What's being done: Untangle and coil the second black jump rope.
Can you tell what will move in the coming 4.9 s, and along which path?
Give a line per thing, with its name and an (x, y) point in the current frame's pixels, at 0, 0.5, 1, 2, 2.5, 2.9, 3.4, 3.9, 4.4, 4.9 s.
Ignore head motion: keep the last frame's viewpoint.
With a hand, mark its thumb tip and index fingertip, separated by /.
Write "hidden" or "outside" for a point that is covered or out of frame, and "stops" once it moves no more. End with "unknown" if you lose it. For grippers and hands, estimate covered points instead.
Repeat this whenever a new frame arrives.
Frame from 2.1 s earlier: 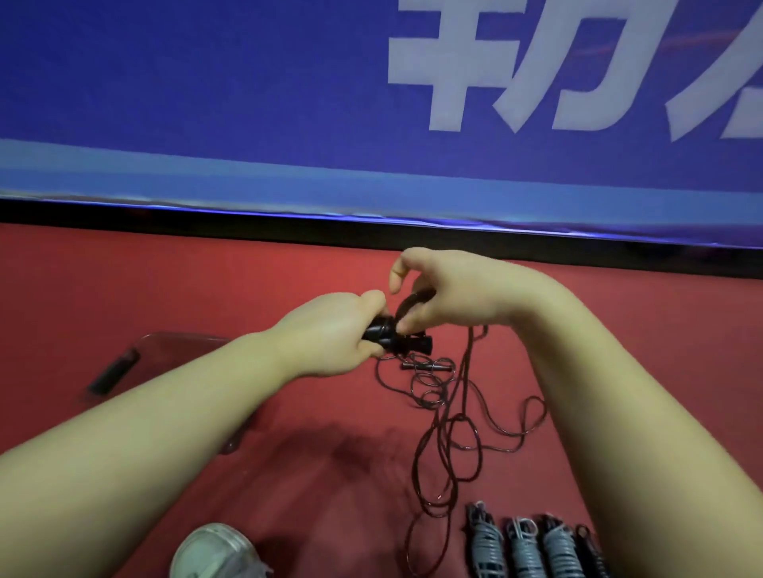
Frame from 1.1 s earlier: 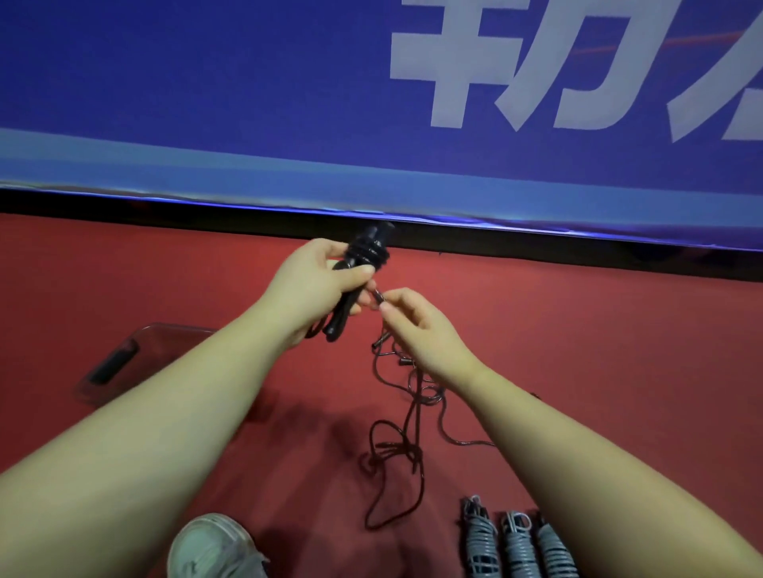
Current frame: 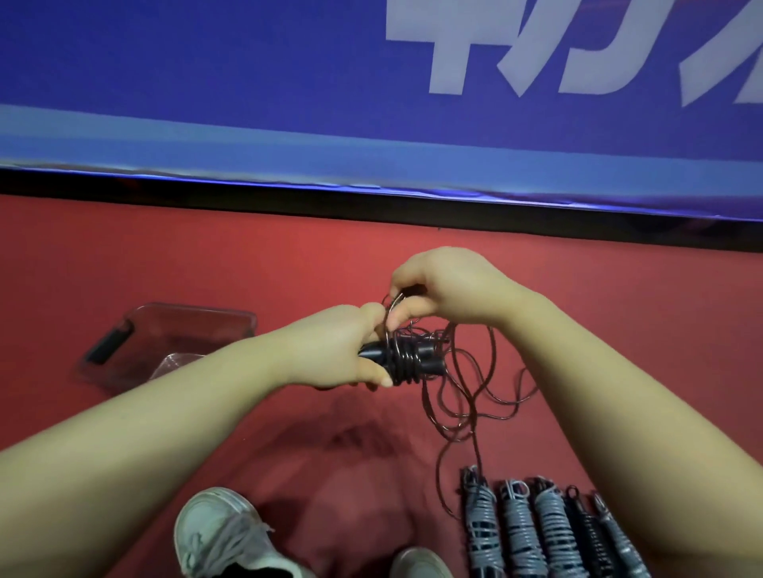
black jump rope: (403, 359) (377, 269) (376, 294) (338, 272) (360, 303) (420, 353) (329, 271) (391, 277) (295, 242) (379, 356)
left hand: (392, 383)/(378, 343) (387, 295)/(358, 248) (370, 337)/(367, 317) (328, 308)/(331, 313) (335, 312)/(329, 304) unknown
right hand: (379, 322)/(392, 306) (376, 291)/(370, 277) (390, 283)/(375, 282) (403, 281)/(413, 284) unknown

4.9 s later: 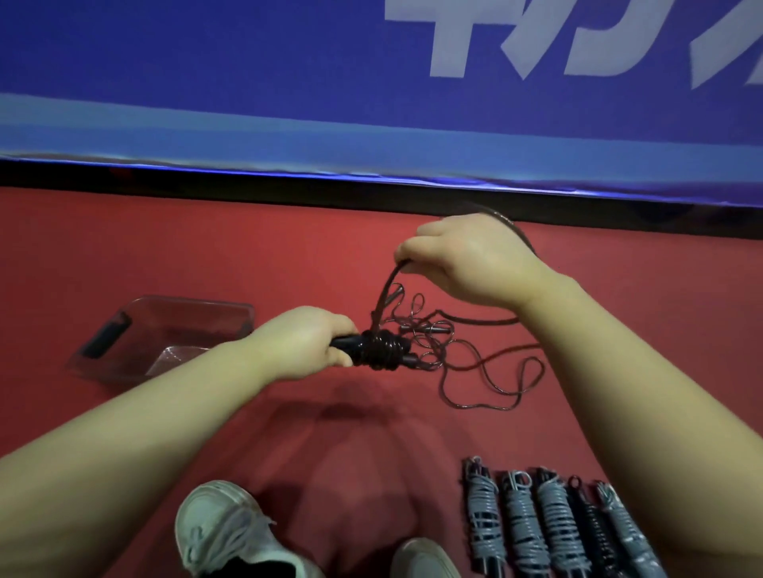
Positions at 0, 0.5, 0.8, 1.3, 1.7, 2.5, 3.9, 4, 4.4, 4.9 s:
black jump rope: (380, 349) (470, 293) (336, 227) (358, 320) (461, 366) (365, 202) (395, 285) (423, 277) (420, 153) (362, 232)
left hand: (351, 360)/(357, 339) (433, 325)/(433, 317) (331, 251)/(322, 263) (353, 334)/(334, 314) (427, 396)/(409, 361) (352, 228)/(358, 220) (351, 280)/(348, 263) (358, 273)/(357, 250) (370, 175)/(350, 157) (343, 232)/(341, 219)
right hand: (403, 262)/(402, 256) (403, 335)/(412, 339) (366, 315)/(354, 320) (377, 302)/(362, 295) (420, 304)/(420, 297) (448, 374)/(436, 326) (417, 162)/(421, 165) (424, 174)/(420, 194) (407, 218)/(381, 242) (383, 238)/(370, 225)

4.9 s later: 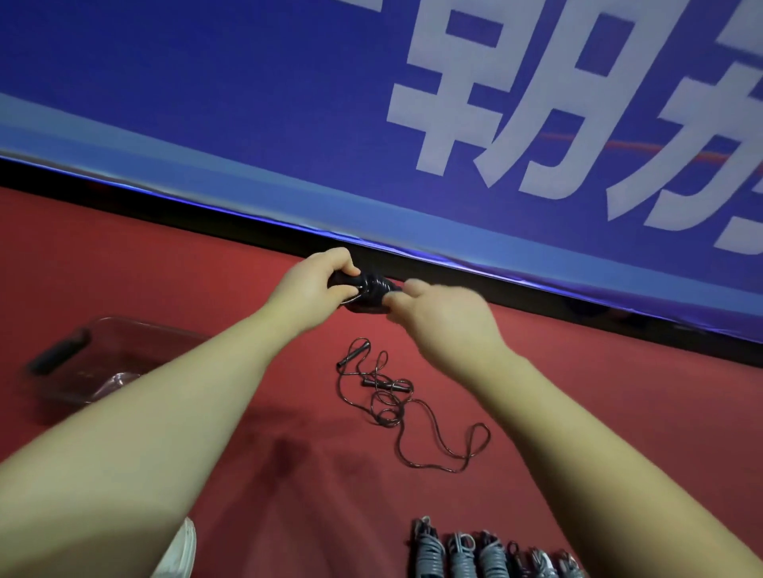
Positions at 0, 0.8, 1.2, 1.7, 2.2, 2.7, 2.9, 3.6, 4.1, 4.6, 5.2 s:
black jump rope: (370, 292) (405, 251) (400, 289) (423, 311) (412, 292) (385, 287) (407, 281) (396, 273) (382, 253) (383, 257) (402, 271)
left hand: (350, 289)/(352, 279) (377, 254)/(367, 241) (387, 288)/(389, 273) (410, 263)/(414, 244) (428, 317)/(402, 274) (392, 313)/(385, 271) (414, 301)/(409, 266) (412, 295)/(412, 251) (391, 271)/(396, 230) (389, 279)/(386, 204) (410, 295)/(414, 217)
right hand: (391, 301)/(379, 288) (357, 331)/(365, 325) (402, 284)/(415, 273) (430, 282)/(419, 306) (425, 262)/(413, 267) (405, 275)/(418, 290) (426, 259)/(435, 270) (422, 268)/(420, 258) (514, 216)/(501, 231) (455, 231)/(429, 224) (443, 243)/(434, 243)

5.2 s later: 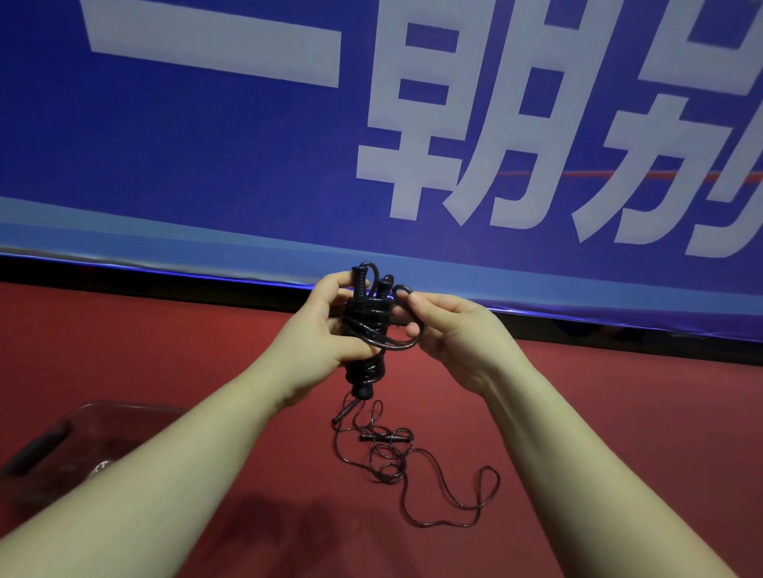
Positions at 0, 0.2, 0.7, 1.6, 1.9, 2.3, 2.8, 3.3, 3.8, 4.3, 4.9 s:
black jump rope: (366, 330) (368, 336) (381, 380) (370, 383) (365, 370) (352, 378) (362, 375) (353, 379) (355, 389) (372, 399) (373, 385)
left hand: (377, 352)/(369, 279) (375, 365)/(378, 291) (379, 403)/(404, 340) (366, 335)/(387, 342) (344, 350)/(351, 315) (358, 330)/(349, 328) (347, 325)/(351, 319) (353, 332)/(345, 322) (344, 337)/(361, 319) (353, 340)/(358, 333) (365, 339)/(363, 333)
right hand: (403, 298)/(393, 300) (399, 304)/(388, 307) (412, 352)/(411, 358) (365, 360)/(383, 364) (370, 356)/(369, 353) (363, 361)/(358, 353) (372, 348)/(367, 338) (364, 357)/(368, 355) (375, 349)/(375, 344) (371, 348)/(381, 347) (385, 350)/(383, 337)

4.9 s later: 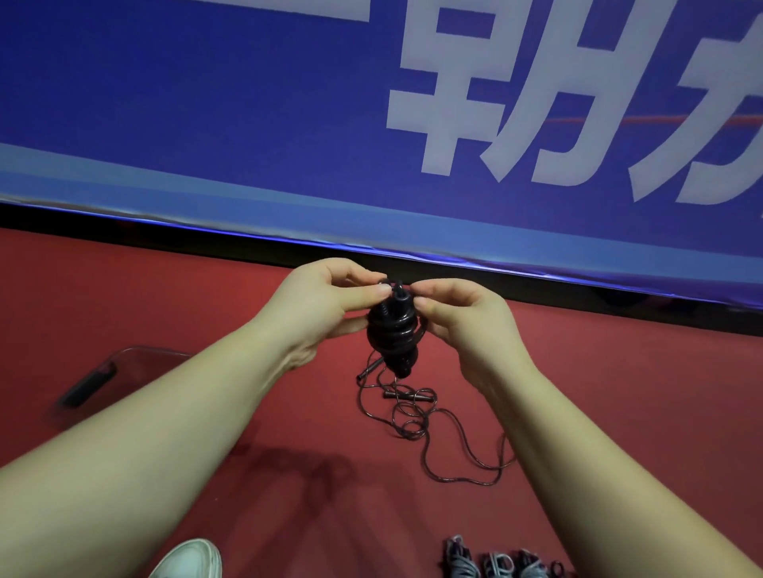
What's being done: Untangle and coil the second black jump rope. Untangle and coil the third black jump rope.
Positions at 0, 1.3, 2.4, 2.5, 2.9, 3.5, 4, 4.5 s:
black jump rope: (396, 330) (405, 524) (423, 569) stops
black jump rope: (412, 416) (412, 416) (388, 318) (376, 349) (311, 410) (461, 413) (371, 488) (423, 431)
left hand: (390, 290)/(387, 283) (381, 457)/(380, 456) (368, 293)/(340, 257) (369, 286)/(356, 252) (291, 332)/(268, 329) (500, 384)/(451, 317) (384, 400)/(373, 378) (457, 376)/(475, 381)
right hand: (411, 303)/(409, 288) (396, 557)/(420, 521) (368, 138)/(379, 171) (362, 144)/(374, 168) (547, 283)/(547, 300) (381, 171)/(338, 95) (359, 181)/(310, 173) (290, 191)/(253, 188)

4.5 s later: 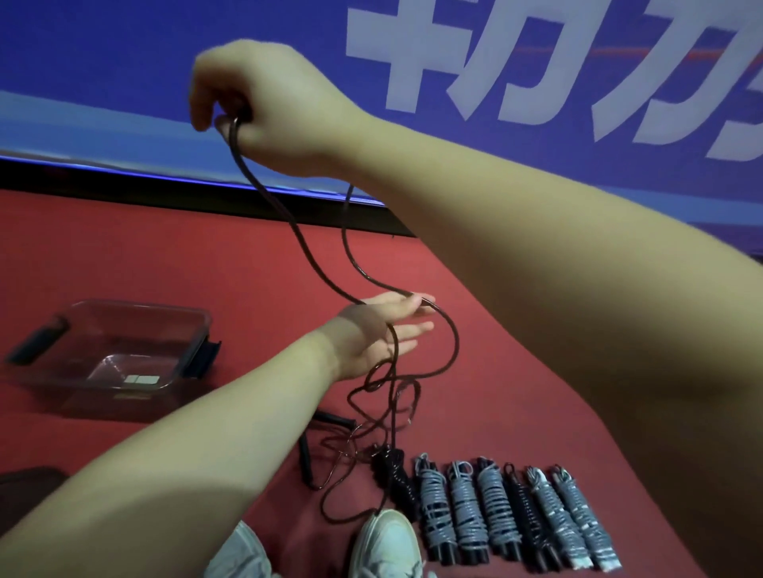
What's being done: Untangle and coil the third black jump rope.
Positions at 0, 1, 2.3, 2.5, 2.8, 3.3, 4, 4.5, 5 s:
black jump rope: (387, 346) (352, 287) (309, 358) (298, 352) (289, 280) (300, 289) (305, 349) (286, 366) (278, 408)
left hand: (421, 303)/(438, 305) (216, 177)/(207, 164) (301, 282)/(295, 276) (238, 252)/(235, 264) (196, 326)/(186, 334) (272, 294)/(263, 318) (225, 359)/(204, 339) (272, 441)/(278, 440) (278, 391)/(292, 386)
right hand: (236, 102)/(192, 99) (424, 317)/(417, 306) (288, 278)/(303, 285) (329, 262)/(339, 275) (375, 280)/(375, 287) (316, 297)/(323, 285) (334, 300)/(329, 320) (318, 248)/(307, 252) (353, 276)/(345, 275)

